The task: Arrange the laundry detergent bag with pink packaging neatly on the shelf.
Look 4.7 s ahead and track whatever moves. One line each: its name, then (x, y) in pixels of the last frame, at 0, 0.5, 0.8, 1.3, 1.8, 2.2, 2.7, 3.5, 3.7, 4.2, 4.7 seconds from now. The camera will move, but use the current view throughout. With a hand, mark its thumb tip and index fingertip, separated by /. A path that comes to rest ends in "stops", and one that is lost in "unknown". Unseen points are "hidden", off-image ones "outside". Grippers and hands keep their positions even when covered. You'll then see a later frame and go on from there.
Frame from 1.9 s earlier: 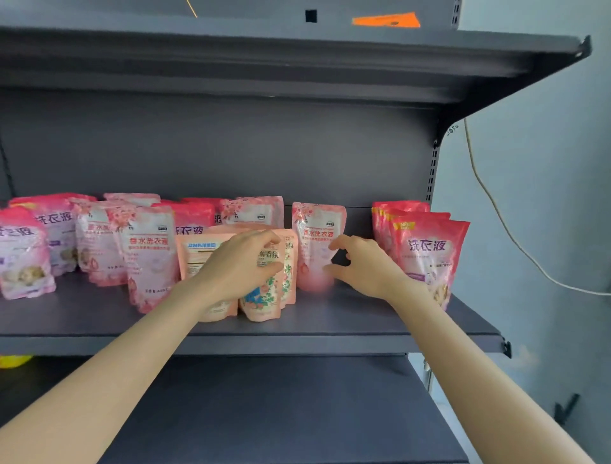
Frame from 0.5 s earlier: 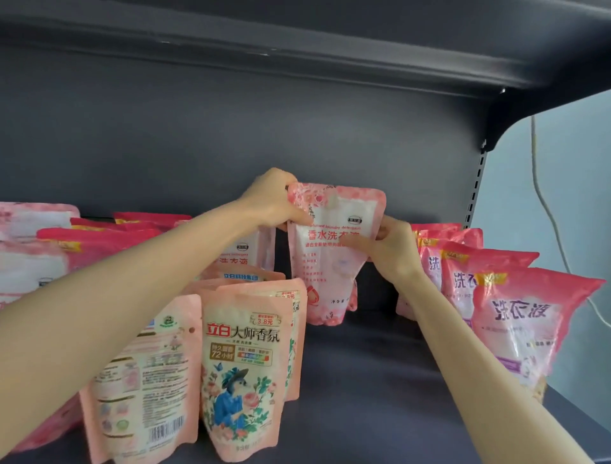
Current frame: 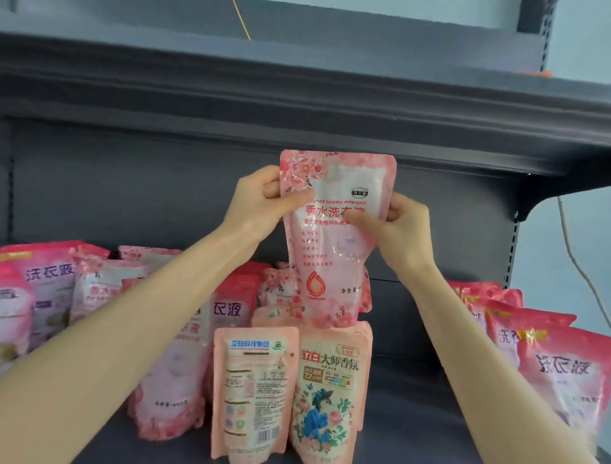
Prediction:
pale pink floral detergent pouch: (334, 234) (64, 303) outside (60, 335) (77, 334) (56, 339) (57, 346) stops
hot pink baby-print detergent pouch: (11, 320) (11, 320) (11, 320) (11, 320) (11, 320) (11, 320) (11, 320) (4, 320) (4, 297) outside outside
left hand: (312, 196)/(308, 179) (14, 259)/(8, 218) outside (29, 294)/(24, 284) (18, 314)/(36, 305) outside outside outside outside outside outside
right hand: (345, 212)/(353, 197) (62, 269)/(74, 245) outside (64, 311)/(74, 311) (62, 336)/(81, 331) (28, 353)/(68, 335) outside outside outside outside outside

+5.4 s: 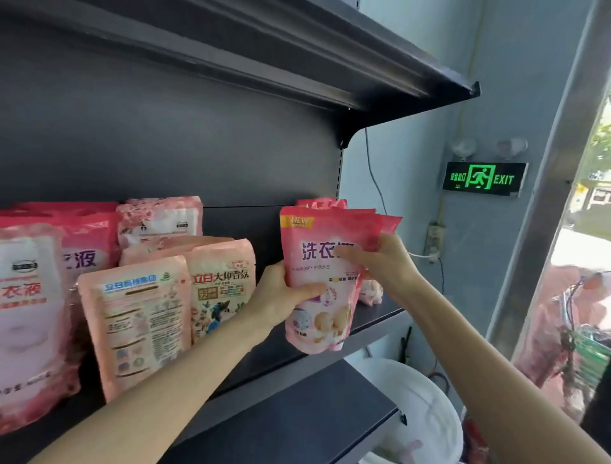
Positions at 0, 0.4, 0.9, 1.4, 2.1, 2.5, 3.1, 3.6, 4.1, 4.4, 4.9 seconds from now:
hot pink baby-print detergent pouch: (325, 277) (307, 264) (282, 255) (267, 242) (265, 238) (263, 238) (271, 236) (268, 230) stops
left hand: (325, 288)/(319, 267) (311, 278)/(292, 261) (292, 279)/(267, 270) (276, 262)/(255, 260) (271, 259)/(253, 255) (270, 260)/(252, 256) (282, 251)/(273, 244) (301, 211)/(288, 191) (151, 270)/(134, 240) (36, 242)/(38, 210) (23, 199)/(21, 194)
right hand: (337, 250)/(340, 242) (310, 245)/(313, 246) (289, 253)/(292, 246) (276, 243)/(279, 239) (273, 237)/(279, 233) (274, 237)/(279, 232) (289, 230)/(289, 221) (316, 194)/(308, 182) (219, 244)/(210, 226) (139, 228)/(137, 215) (79, 211)/(95, 199)

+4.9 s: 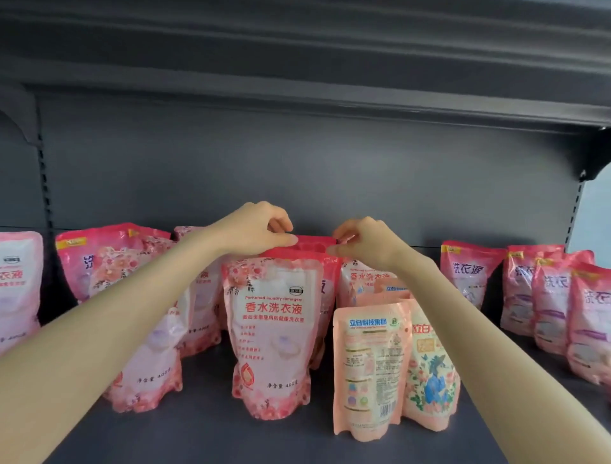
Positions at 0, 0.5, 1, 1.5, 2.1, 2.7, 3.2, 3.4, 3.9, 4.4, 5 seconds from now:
hot pink baby-print detergent pouch: (325, 282) (303, 254) (303, 207) (379, 171) (546, 250) (493, 302) stops
left hand: (298, 239)/(294, 233) (287, 250)/(284, 244) (294, 174)/(295, 166) (366, 123)/(366, 118) (534, 205)/(536, 199) (484, 273)/(477, 268) (472, 264)/(467, 261) (470, 262)/(464, 259) (471, 263)/(461, 255) (472, 265)/(468, 263) (486, 264)/(470, 253)
right hand: (325, 249)/(332, 238) (314, 232)/(315, 235) (329, 171)/(339, 157) (387, 184)/(391, 173) (558, 258)/(554, 247) (497, 306)/(499, 298) (491, 322)/(496, 300) (488, 317)/(493, 296) (490, 325)/(495, 294) (494, 326)/(501, 298) (520, 300)/(519, 282)

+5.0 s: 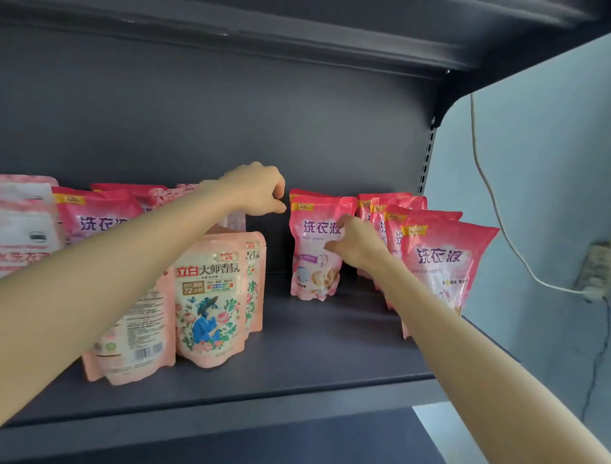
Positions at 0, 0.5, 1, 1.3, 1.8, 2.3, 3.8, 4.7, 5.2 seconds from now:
hot pink baby-print detergent pouch: (98, 218) (98, 218) (98, 218) (98, 218) (98, 218) (98, 218) (99, 115) (323, 169) (335, 258)
left hand: (287, 206)/(282, 197) (188, 220)/(183, 193) (121, 269)/(134, 241) (121, 277)/(133, 254) (118, 268)/(132, 245) (41, 175)/(46, 167) (86, 124)/(92, 102) (301, 164)/(301, 151) (316, 223)/(317, 226)
right hand: (330, 243)/(338, 226) (250, 225)/(255, 201) (189, 251)/(198, 226) (190, 253)/(198, 233) (190, 254)/(196, 241) (117, 193)/(126, 194) (121, 35)/(117, 42) (325, 186)/(331, 168) (339, 269)/(340, 249)

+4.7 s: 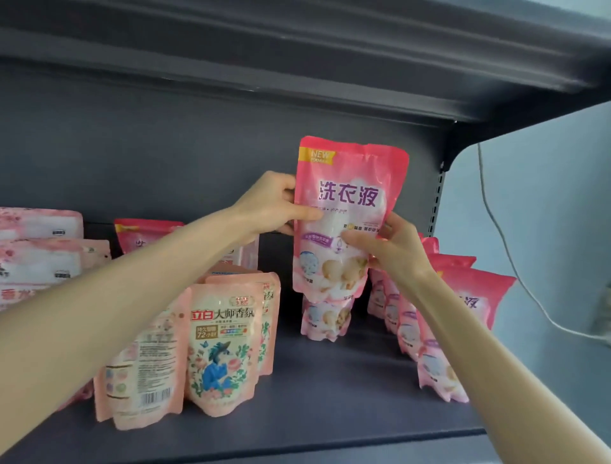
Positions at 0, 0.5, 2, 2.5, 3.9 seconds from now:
hot pink baby-print detergent pouch: (342, 218) (355, 307) (345, 303) (345, 306) (325, 285)
left hand: (320, 213)/(320, 200) (332, 268)/(333, 271) (326, 261)/(332, 270) (330, 295)/(321, 293) (16, 204)/(35, 192)
right hand: (343, 235)/(349, 217) (355, 315)/(356, 294) (336, 337)/(349, 309) (353, 348)/(362, 326) (76, 208)/(105, 194)

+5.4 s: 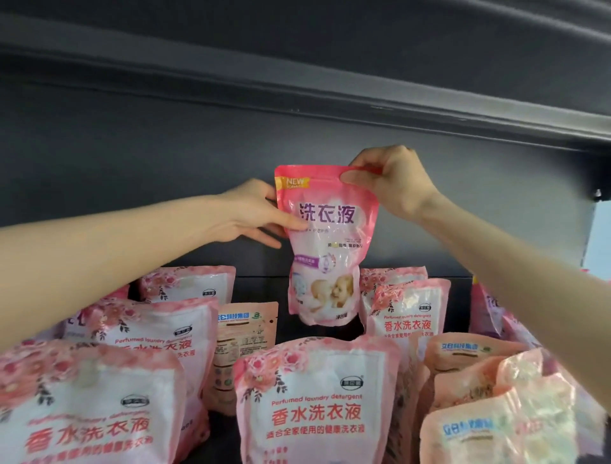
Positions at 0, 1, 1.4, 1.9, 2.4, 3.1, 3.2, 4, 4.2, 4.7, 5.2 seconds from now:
hot pink baby-print detergent pouch: (327, 244) outside outside outside outside outside outside outside outside outside outside
left hand: (308, 233)/(305, 215) outside outside outside outside outside outside outside outside outside unknown
right hand: (342, 174)/(345, 177) outside outside outside outside outside outside outside outside outside outside

